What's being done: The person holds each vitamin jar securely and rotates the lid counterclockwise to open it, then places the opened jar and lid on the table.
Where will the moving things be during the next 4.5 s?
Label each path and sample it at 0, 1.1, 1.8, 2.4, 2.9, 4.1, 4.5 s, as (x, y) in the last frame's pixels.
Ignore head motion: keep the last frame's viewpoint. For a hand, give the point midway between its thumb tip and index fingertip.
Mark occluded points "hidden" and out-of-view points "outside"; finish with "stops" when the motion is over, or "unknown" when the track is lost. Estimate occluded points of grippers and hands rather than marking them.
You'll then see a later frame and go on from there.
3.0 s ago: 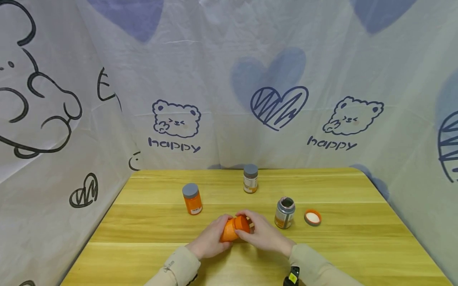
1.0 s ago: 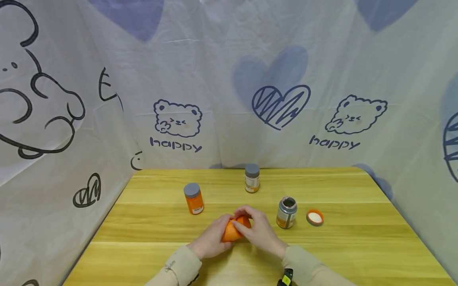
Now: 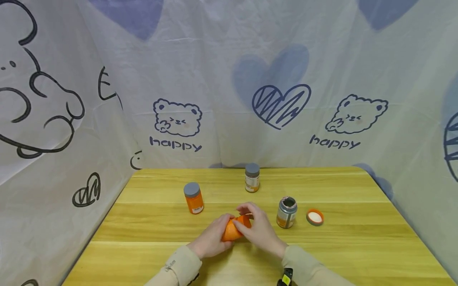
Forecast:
orange vitamin jar: (230, 231) (231, 231) (232, 230) (233, 226) (235, 222) (251, 220) (267, 220)
orange lid: (244, 222) (245, 224) (245, 225) (246, 220) (250, 219) (274, 217) (292, 223)
left hand: (233, 225) (233, 226) (234, 227) (236, 222) (239, 219) (254, 219) (270, 221)
right hand: (233, 212) (237, 218) (237, 220) (238, 216) (242, 215) (264, 213) (282, 219)

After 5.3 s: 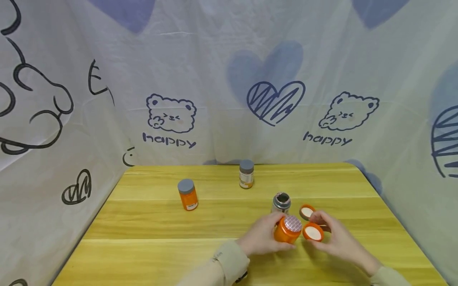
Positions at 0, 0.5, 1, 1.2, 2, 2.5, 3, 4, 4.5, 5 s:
orange vitamin jar: (288, 230) (291, 236) (291, 238) (291, 239) (290, 241) stops
orange lid: (313, 233) (318, 238) (317, 242) stops
left hand: (289, 228) (291, 234) (290, 237) (287, 238) (285, 240) (284, 241) (283, 240) (273, 232) (253, 182) (242, 168)
right hand: (302, 227) (306, 232) (305, 236) (305, 237) (304, 240) (305, 241) (304, 239) (309, 217) (304, 191) (296, 184)

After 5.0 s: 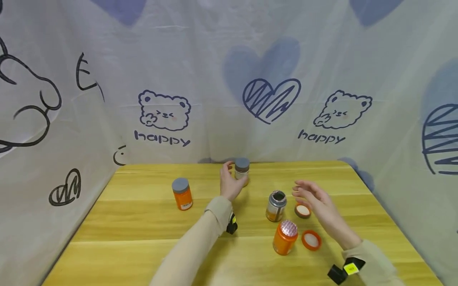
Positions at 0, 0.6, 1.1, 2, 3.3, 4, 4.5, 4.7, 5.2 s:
gray jar with white label: (242, 175) (241, 173) (241, 178) (230, 201) (211, 219) (212, 225) stops
gray lid: (242, 163) (241, 164) (241, 168) (232, 188) (220, 211) (222, 214) (222, 213) stops
left hand: (238, 167) (242, 167) (242, 174) (233, 193) (216, 216) (214, 222) stops
right hand: (292, 183) (288, 184) (284, 187) (250, 195) (222, 200) (217, 208) stops

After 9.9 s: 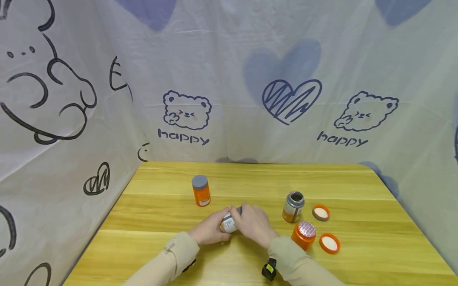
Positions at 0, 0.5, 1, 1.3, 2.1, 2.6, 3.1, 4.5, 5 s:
gray lid: (239, 211) (237, 211) (236, 213) (236, 215) (238, 220) (237, 221) (237, 221) (240, 213) (238, 212)
right hand: (234, 208) (232, 207) (231, 209) (229, 212) (230, 218) (229, 220) (227, 219) (231, 201) (231, 209)

